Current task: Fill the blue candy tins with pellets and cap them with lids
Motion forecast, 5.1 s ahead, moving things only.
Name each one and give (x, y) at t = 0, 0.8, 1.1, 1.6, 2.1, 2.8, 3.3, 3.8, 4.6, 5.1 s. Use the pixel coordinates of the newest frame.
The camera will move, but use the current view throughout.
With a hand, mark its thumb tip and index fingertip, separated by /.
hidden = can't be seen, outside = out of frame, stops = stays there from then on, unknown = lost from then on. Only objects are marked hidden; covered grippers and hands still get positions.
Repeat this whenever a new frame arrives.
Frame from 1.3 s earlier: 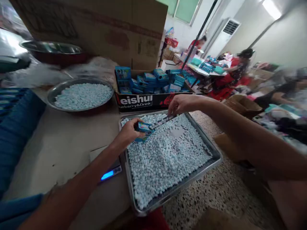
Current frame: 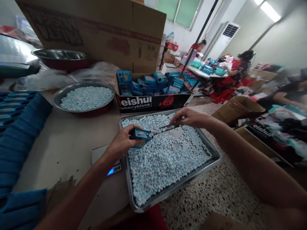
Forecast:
blue candy tin: (142, 135) (95, 148) (99, 152) stops
narrow metal scoop: (163, 130) (159, 148) stops
left hand: (146, 142)/(142, 131) (93, 155)/(87, 142) (98, 160)/(93, 146) (37, 168)/(28, 158) (58, 166)/(54, 155) (78, 163)/(76, 148) (72, 165)/(74, 151) (75, 161)/(73, 149) (89, 161)/(84, 146) (87, 161)/(85, 146)
right hand: (173, 126)/(169, 126) (164, 128)/(163, 128) (120, 172)/(121, 172) (150, 163)/(144, 157) (144, 155)/(147, 152) (109, 142)/(105, 144) (105, 141)/(101, 147) (146, 158)/(145, 158) (119, 144)/(125, 142) (104, 147)/(99, 146)

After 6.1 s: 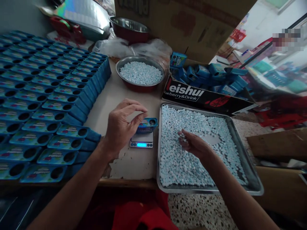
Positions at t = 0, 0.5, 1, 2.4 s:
left hand: (148, 113)/(148, 111) (134, 119)/(132, 114) (133, 120)/(131, 114) (145, 129)/(143, 114)
right hand: (183, 130)/(181, 135) (173, 124)/(171, 124) (153, 123)/(152, 121) (174, 120)/(167, 122)

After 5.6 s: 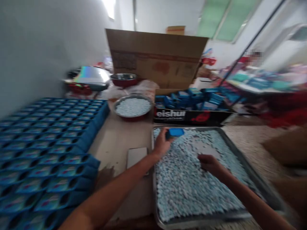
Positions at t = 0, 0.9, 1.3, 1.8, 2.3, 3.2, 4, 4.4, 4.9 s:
blue candy tin: (175, 133) (179, 142) (181, 143) (174, 139) (172, 135) (175, 145) (172, 145) (174, 141) (176, 140)
narrow metal scoop: hidden (191, 152) (194, 141) (221, 164) (191, 161) (192, 138) (199, 162) (204, 177) (208, 174)
left hand: (176, 140)/(174, 131) (177, 134)/(172, 135) (176, 138)/(175, 137) (176, 149)/(170, 135) (174, 141)/(171, 133) (179, 152)/(177, 142) (170, 152)/(170, 141) (174, 147)/(171, 134) unknown
right hand: (200, 166)/(202, 167) (207, 159)/(201, 158) (202, 143)/(203, 145) (237, 159)/(236, 163) (198, 159)/(197, 161) (205, 132)/(204, 134) (178, 165)/(176, 152) (198, 146)/(196, 149) (218, 175)/(211, 171)

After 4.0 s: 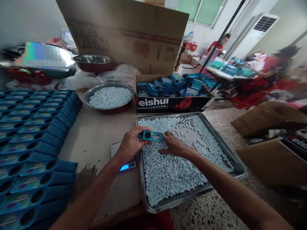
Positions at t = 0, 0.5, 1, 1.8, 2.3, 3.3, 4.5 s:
blue candy tin: (152, 136) (154, 131) (155, 130) (157, 127) (155, 126) (152, 125) (157, 132)
narrow metal scoop: (181, 147) (185, 159) (188, 156) (208, 162) (178, 140) (186, 150) (196, 130)
left hand: (152, 142)/(152, 131) (157, 136)/(153, 124) unknown
right hand: (162, 152)/(160, 141) (179, 132)/(178, 135) (197, 155)/(190, 152) (214, 156)/(213, 160) (186, 141)/(185, 142) (191, 148)/(189, 150) (209, 126)/(204, 128)

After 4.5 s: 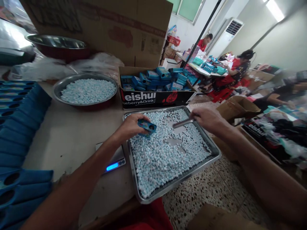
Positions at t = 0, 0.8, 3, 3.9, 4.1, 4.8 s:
blue candy tin: (147, 127) (147, 128) (98, 157) (136, 141) (140, 138) (141, 137)
narrow metal scoop: (183, 123) (168, 123) hidden (170, 136) stops
left hand: (150, 133)/(151, 123) (150, 132)/(150, 123) (88, 160)/(79, 135) (129, 140)/(137, 135) (133, 136)/(140, 131) (133, 137)/(142, 132)
right hand: (194, 118)/(190, 121) (177, 120)/(175, 122) (158, 139)/(159, 138) (146, 127)/(141, 136) (148, 129)/(141, 138) (148, 128)/(146, 135)

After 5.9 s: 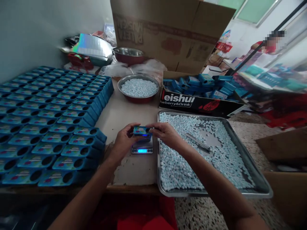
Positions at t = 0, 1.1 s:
left hand: (144, 136)/(139, 125) (147, 135)/(148, 121)
right hand: (149, 130)/(144, 129) (178, 136)/(179, 134)

